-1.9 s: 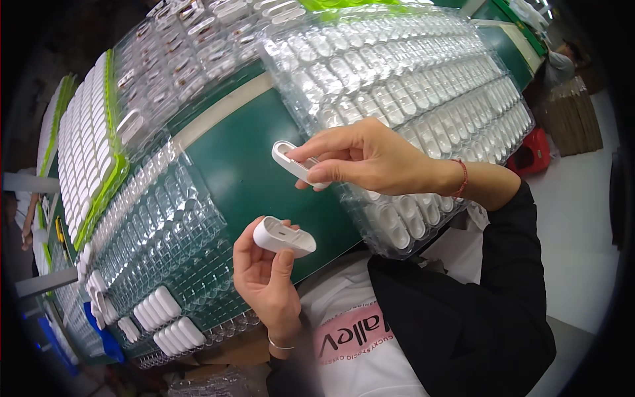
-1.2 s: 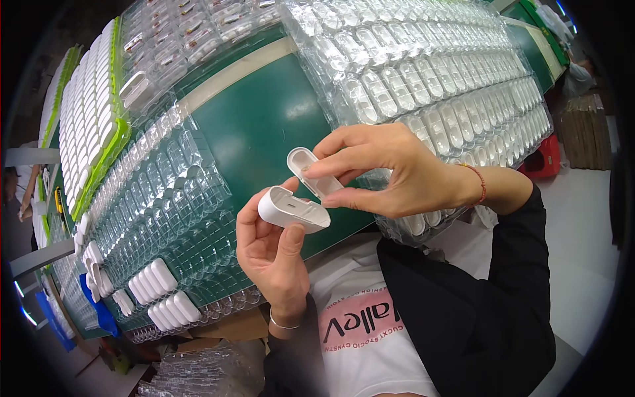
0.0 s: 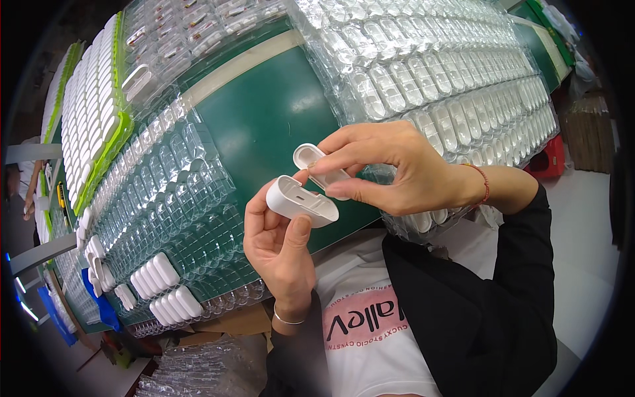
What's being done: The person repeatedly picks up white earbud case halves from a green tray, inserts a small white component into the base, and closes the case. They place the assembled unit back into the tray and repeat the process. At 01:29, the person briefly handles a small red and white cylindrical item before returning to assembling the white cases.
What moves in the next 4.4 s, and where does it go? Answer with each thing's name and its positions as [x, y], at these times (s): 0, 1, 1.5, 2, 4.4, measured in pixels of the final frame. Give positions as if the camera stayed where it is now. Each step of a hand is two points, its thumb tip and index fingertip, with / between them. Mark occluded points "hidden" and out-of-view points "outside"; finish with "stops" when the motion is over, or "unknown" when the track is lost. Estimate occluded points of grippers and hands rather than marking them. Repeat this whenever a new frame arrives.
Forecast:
white earbud case base: [302, 202] [310, 196] [314, 194] [321, 200] hidden
white earbud case base: [189, 302] [189, 302] [189, 302] [189, 302] [296, 235]
left hand: [299, 215]/[275, 180] [306, 208]/[286, 172] [324, 207]/[296, 184] [325, 215]/[300, 179] [308, 244]/[268, 214]
right hand: [339, 190]/[314, 173] [343, 180]/[323, 171] [351, 180]/[328, 171] [353, 185]/[329, 177] [514, 62]/[514, 61]

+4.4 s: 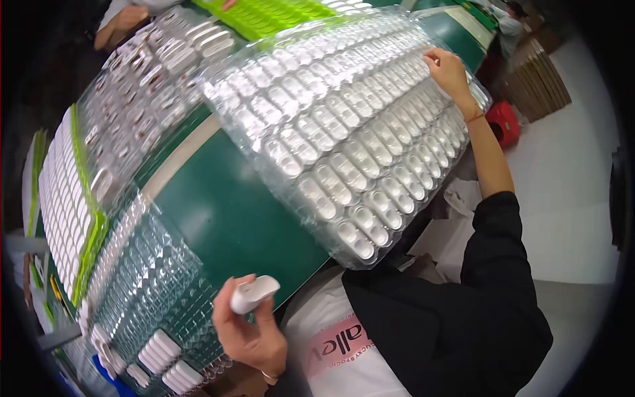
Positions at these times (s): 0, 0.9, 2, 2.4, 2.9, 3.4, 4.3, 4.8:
white earbud case base: [254, 294] [248, 267] [250, 265] [250, 279] [169, 87] [181, 78] hidden hidden
white earbud case lid: [431, 60] [266, 209] [258, 232] [252, 247] [167, 69] [178, 70] hidden hidden
white earbud case base: [168, 343] [168, 343] [168, 343] [168, 343] [168, 343] [168, 343] [257, 290] [248, 284]
white earbud case lid: hidden hidden hidden hidden hidden hidden [439, 74] [431, 61]
left hand: [268, 298]/[227, 283] [253, 274]/[230, 248] [272, 271]/[244, 251] [271, 283]/[246, 267] [233, 304]/[208, 288] [185, 346]/[172, 346] [265, 292]/[236, 280] [257, 288]/[226, 274]
right hand: [420, 60]/[421, 58] [279, 213]/[264, 206] [289, 239]/[267, 241] [284, 245]/[258, 250] [189, 81]/[185, 81] [190, 57]/[192, 53] [436, 78]/[440, 77] [426, 62]/[426, 63]

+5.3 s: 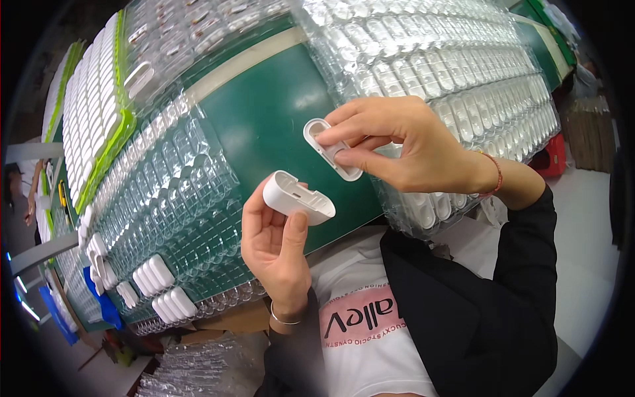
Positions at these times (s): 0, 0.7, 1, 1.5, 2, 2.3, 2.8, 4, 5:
white earbud case base: [298, 198] [317, 187] [318, 191] [297, 196] [285, 211] [282, 215] [270, 204] hidden hidden
white earbud case lid: [331, 149] [322, 153] [321, 158] [298, 162] [282, 176] [279, 179] [272, 169] hidden hidden
white earbud case base: [163, 271] [163, 271] [163, 271] [163, 271] [163, 271] [163, 271] [163, 271] [159, 264] [301, 211]
left hand: [298, 211]/[277, 179] [324, 201]/[297, 169] [324, 204]/[297, 175] [308, 207]/[287, 185] [276, 224]/[263, 200] [278, 231]/[262, 208] [284, 219]/[261, 197] [162, 268]/[150, 269] [306, 220]/[274, 193]
right hand: [349, 156]/[324, 140] [352, 175]/[331, 161] [352, 176]/[331, 167] [339, 203]/[315, 187] [310, 194]/[270, 161] [305, 197]/[263, 161] [301, 215]/[290, 196] [396, 15]/[385, 7] [529, 58]/[531, 59]

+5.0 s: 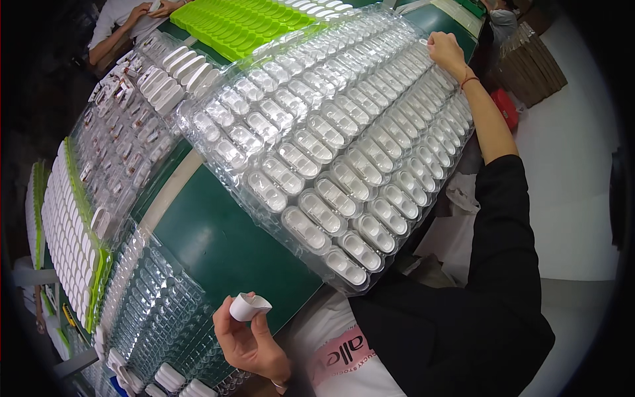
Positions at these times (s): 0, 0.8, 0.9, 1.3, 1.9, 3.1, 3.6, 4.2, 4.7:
white earbud case base: [249, 307] [247, 297] [244, 295] [239, 299] [247, 301] [243, 298] [251, 292] [252, 292] [257, 301]
white earbud case lid: [428, 42] [248, 256] [244, 272] [240, 273] [241, 272] [242, 271] [242, 269] [243, 270] [240, 280]
left hand: [257, 311]/[226, 298] [252, 312]/[222, 285] [246, 310]/[218, 286] [236, 313]/[213, 289] [248, 314]/[217, 290] [242, 311]/[217, 289] [251, 305]/[227, 283] [256, 307]/[229, 283] [258, 315]/[236, 294]
right hand: [430, 45]/[433, 44] [270, 264]/[267, 258] [269, 283]/[265, 280] [266, 287]/[254, 282] [270, 286]/[259, 283] [260, 279]/[247, 272] [267, 276]/[252, 275] [275, 276]/[255, 282] [271, 275]/[250, 287]

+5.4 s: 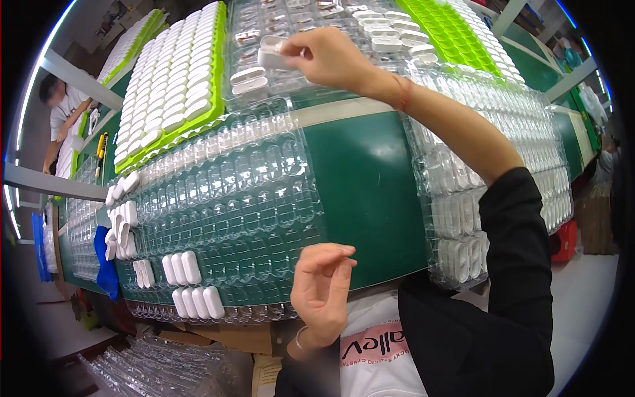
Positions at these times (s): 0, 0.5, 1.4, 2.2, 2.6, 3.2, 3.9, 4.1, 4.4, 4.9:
white earbud case base: [277, 59] [331, 24] [385, 54] [395, 54] hidden hidden hidden hidden hidden hidden
white earbud case lid: [276, 45] [330, 13] [382, 44] [396, 45] hidden hidden hidden hidden hidden hidden
white insert with battery and red circuit board: [247, 37] [247, 37] [247, 37] [247, 37] [244, 40] [218, 64] [338, 237] [344, 252] [354, 261] [341, 250]
left hand: [344, 265]/[337, 252] [324, 272]/[321, 267] [305, 262]/[301, 255] [334, 277]/[330, 254] [328, 276]/[337, 262] [301, 252]/[298, 237] [340, 247]/[323, 226] [361, 262]/[329, 239] [357, 261]/[345, 244] [360, 255]/[336, 242]
right hand: [293, 63]/[286, 56] [346, 26]/[341, 24] [394, 48]/[396, 46] [306, 26]/[306, 25] [252, 43]/[251, 38] [238, 58]/[233, 70] [355, 249]/[321, 222] [363, 251]/[338, 236] [366, 261]/[348, 247] [362, 253]/[362, 235]

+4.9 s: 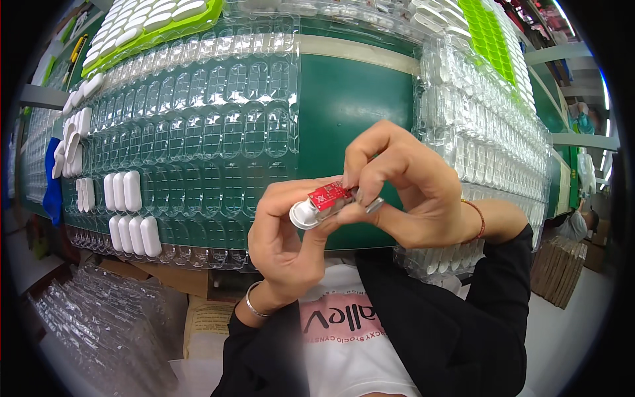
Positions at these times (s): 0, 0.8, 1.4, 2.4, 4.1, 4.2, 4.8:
white insert with battery and red circuit board: [323, 203] [323, 197] [320, 205] [332, 199] [347, 160] stops
white earbud case base: [132, 191] [132, 191] [132, 191] [132, 191] [372, 263] [372, 264] [364, 237]
white earbud case lid: hidden hidden hidden hidden [537, 216] [535, 215] [537, 183]
left hand: [340, 215]/[317, 192] [339, 212]/[318, 186] [340, 215]/[319, 188] [338, 210]/[326, 180] [384, 283]/[395, 254] [382, 283]/[395, 255] [391, 253]/[375, 215]
right hand: [347, 215]/[358, 192] [345, 189]/[324, 155] [352, 195]/[333, 185] [362, 193]/[344, 182] [533, 218]/[535, 216] [531, 215]/[533, 213] [536, 183]/[534, 182]

